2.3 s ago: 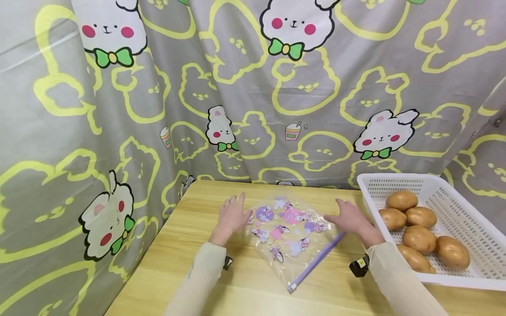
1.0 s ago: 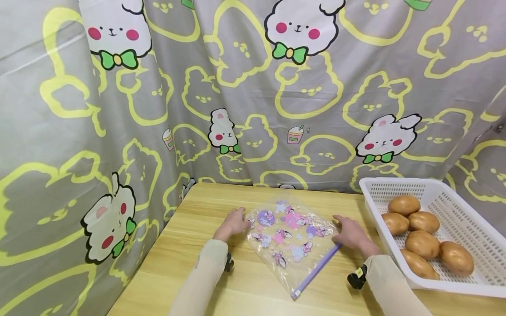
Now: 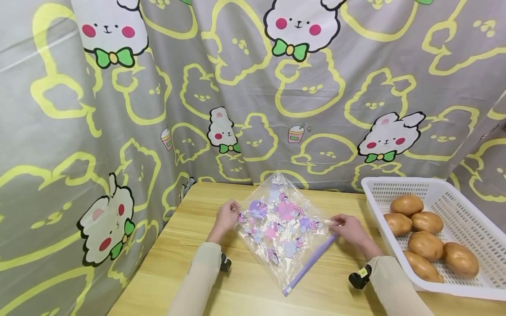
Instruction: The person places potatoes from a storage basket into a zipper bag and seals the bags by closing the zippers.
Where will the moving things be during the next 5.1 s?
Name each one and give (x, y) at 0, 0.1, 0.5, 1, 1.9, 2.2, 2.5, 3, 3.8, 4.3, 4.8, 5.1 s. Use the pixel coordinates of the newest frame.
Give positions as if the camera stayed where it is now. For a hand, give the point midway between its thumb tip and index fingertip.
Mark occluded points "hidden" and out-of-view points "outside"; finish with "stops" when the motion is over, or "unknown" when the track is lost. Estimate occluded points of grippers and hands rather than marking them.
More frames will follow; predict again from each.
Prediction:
left hand: (238, 211) (236, 210) (232, 210) (241, 214) (306, 248) (308, 252) (307, 252) (303, 249) (303, 239) (305, 238) (307, 234) (298, 229)
right hand: (332, 226) (330, 224) (324, 213) (322, 206) (319, 200) (318, 200) (318, 200) (316, 199) (307, 206) (305, 212) stops

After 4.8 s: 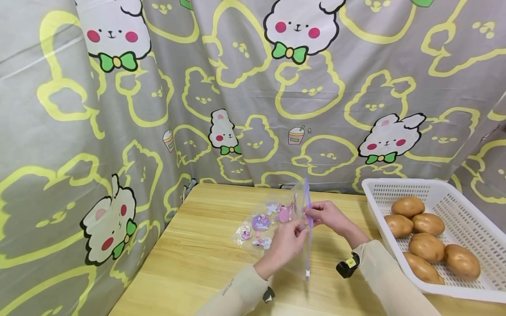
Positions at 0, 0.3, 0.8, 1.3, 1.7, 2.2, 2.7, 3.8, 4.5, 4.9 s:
clear printed zipper bag: (279, 226) (281, 227) (285, 224) (287, 225) (286, 221) (288, 217) (283, 216) (280, 220) (285, 221) (284, 224)
left hand: (307, 235) (297, 229) (286, 225) (285, 222) (276, 211) (270, 204) (264, 199) (265, 204) (275, 200) (276, 201)
right hand: (305, 213) (307, 214) (310, 214) (313, 214) (316, 213) (321, 208) (320, 206) (321, 208) (322, 210) (345, 203)

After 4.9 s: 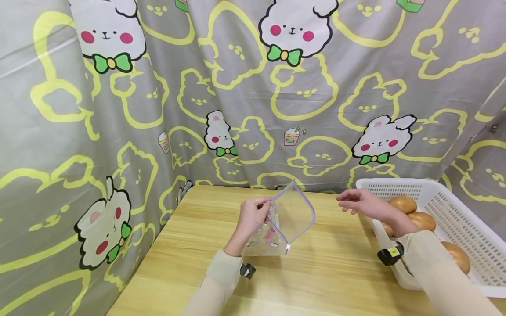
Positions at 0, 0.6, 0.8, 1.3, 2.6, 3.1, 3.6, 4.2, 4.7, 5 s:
brown potato: (417, 266) (417, 266) (417, 266) (417, 266) (416, 267) hidden hidden (410, 236) (385, 222) (373, 217)
right hand: (340, 203) (385, 222) (396, 232) (408, 249) (409, 258) unknown

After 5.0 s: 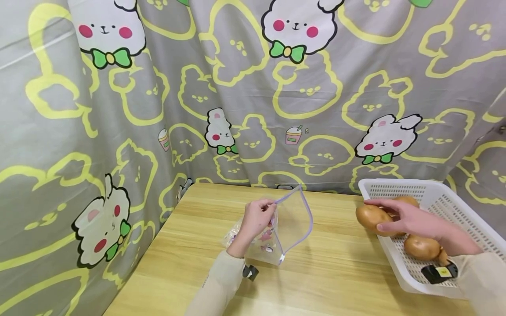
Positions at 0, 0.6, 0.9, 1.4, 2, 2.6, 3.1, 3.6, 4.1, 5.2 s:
brown potato: (376, 219) (346, 211) (331, 210) (312, 216) (308, 217) (306, 223) (303, 224) stops
left hand: (278, 206) (280, 206) (281, 206) (281, 206) (284, 206) (286, 207) (286, 207) (287, 205) stops
right hand: (374, 215) (343, 208) (328, 208) (311, 212) (307, 216) (305, 223) (303, 225) stops

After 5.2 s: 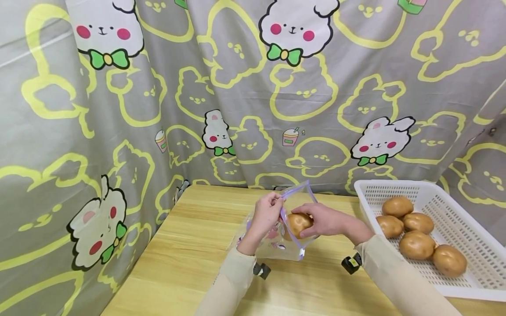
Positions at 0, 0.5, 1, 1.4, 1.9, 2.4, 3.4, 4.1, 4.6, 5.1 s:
brown potato: (298, 224) (297, 224) (293, 223) (277, 221) stops
right hand: (296, 226) (296, 224) (298, 221) (308, 215) (347, 218) (386, 226) (417, 246) (417, 248) stops

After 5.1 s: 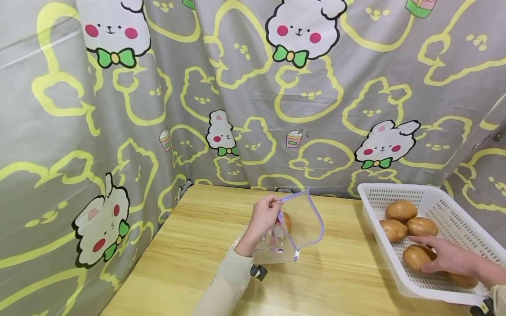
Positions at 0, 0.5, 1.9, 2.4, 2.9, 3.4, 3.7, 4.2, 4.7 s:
brown potato: (420, 259) (421, 262) (420, 255) (422, 256) (419, 247) (402, 233) (388, 226) (366, 217) (350, 211)
right hand: (419, 256) (421, 260) (420, 256) (422, 256) (417, 248) (400, 233) (385, 227) (363, 219) (343, 211)

